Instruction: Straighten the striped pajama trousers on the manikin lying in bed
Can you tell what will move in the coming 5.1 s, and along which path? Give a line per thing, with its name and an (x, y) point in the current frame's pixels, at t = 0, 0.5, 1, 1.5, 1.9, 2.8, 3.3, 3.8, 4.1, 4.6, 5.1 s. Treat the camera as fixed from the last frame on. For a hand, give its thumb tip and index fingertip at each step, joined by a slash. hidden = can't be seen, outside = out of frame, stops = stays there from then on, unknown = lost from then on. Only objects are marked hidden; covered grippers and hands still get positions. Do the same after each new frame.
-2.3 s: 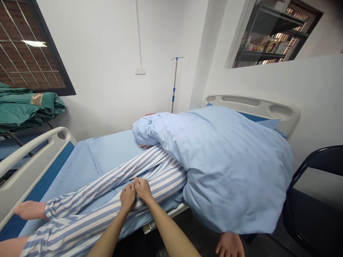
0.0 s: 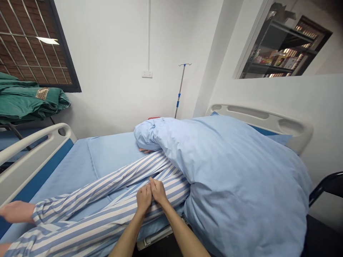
left hand: (148, 184)/(152, 190) (152, 173)/(151, 182) (154, 179)/(159, 186) (149, 185)/(149, 197) (72, 203)/(69, 216) (58, 225)/(64, 219) unknown
right hand: (150, 178)/(150, 188) (156, 175)/(152, 184) (156, 173)/(156, 183) (159, 174)/(161, 183) (159, 174)/(161, 184) (90, 196)/(100, 203) (46, 219)/(50, 231) (51, 215)/(51, 231) (53, 212)/(54, 226) (61, 216)/(63, 228) (73, 205)/(74, 219)

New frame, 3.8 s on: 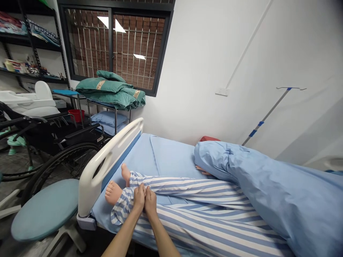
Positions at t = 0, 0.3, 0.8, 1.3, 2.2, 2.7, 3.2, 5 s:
left hand: (142, 183)/(144, 194) (144, 189)/(147, 194) (150, 195)/(150, 199) (156, 185)/(161, 197) (159, 195)/(159, 197) (166, 189)/(167, 200) unknown
right hand: (148, 187)/(144, 197) (149, 185)/(146, 195) (154, 192)/(151, 202) (162, 189)/(159, 200) (164, 192)/(159, 201) (169, 191)/(166, 201) (171, 190)/(167, 200) (192, 194)/(187, 204)

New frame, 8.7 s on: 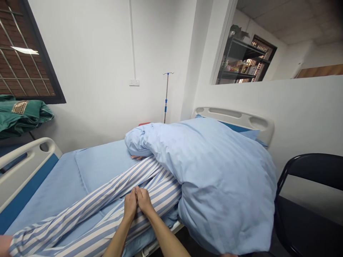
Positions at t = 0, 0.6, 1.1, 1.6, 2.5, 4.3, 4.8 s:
left hand: (135, 187)/(137, 199) (136, 190)/(141, 199) (138, 193)/(143, 200) unknown
right hand: (137, 186)/(135, 199) (139, 184)/(138, 196) (141, 185)/(140, 195) (145, 182)/(141, 194) (150, 180)/(149, 189) (158, 178)/(159, 183) (85, 212)/(88, 210)

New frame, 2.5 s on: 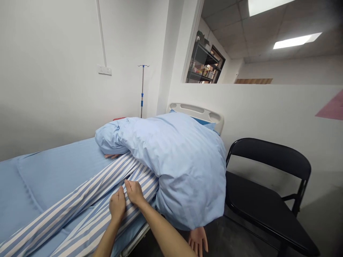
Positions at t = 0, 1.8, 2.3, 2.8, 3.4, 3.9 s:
manikin's right leg in striped pajamas: (64, 207) (64, 207) (64, 207) (66, 212) (60, 213) (52, 199)
left hand: (121, 186)/(123, 198) outside outside unknown
right hand: (126, 180)/(124, 190) (134, 176)/(135, 181) (29, 245)/(37, 241) outside outside outside

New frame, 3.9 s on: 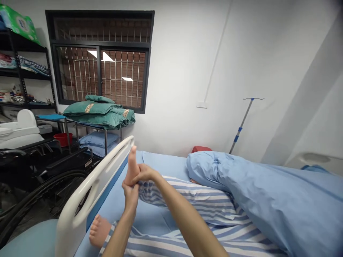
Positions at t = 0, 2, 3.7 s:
manikin's right leg in striped pajamas: (181, 194) (186, 187) (181, 197)
left hand: (137, 182)/(129, 178) (155, 167)/(144, 156) (137, 185)/(130, 175)
right hand: (134, 185)/(135, 175) (152, 167)/(152, 159) (131, 188)/(135, 178)

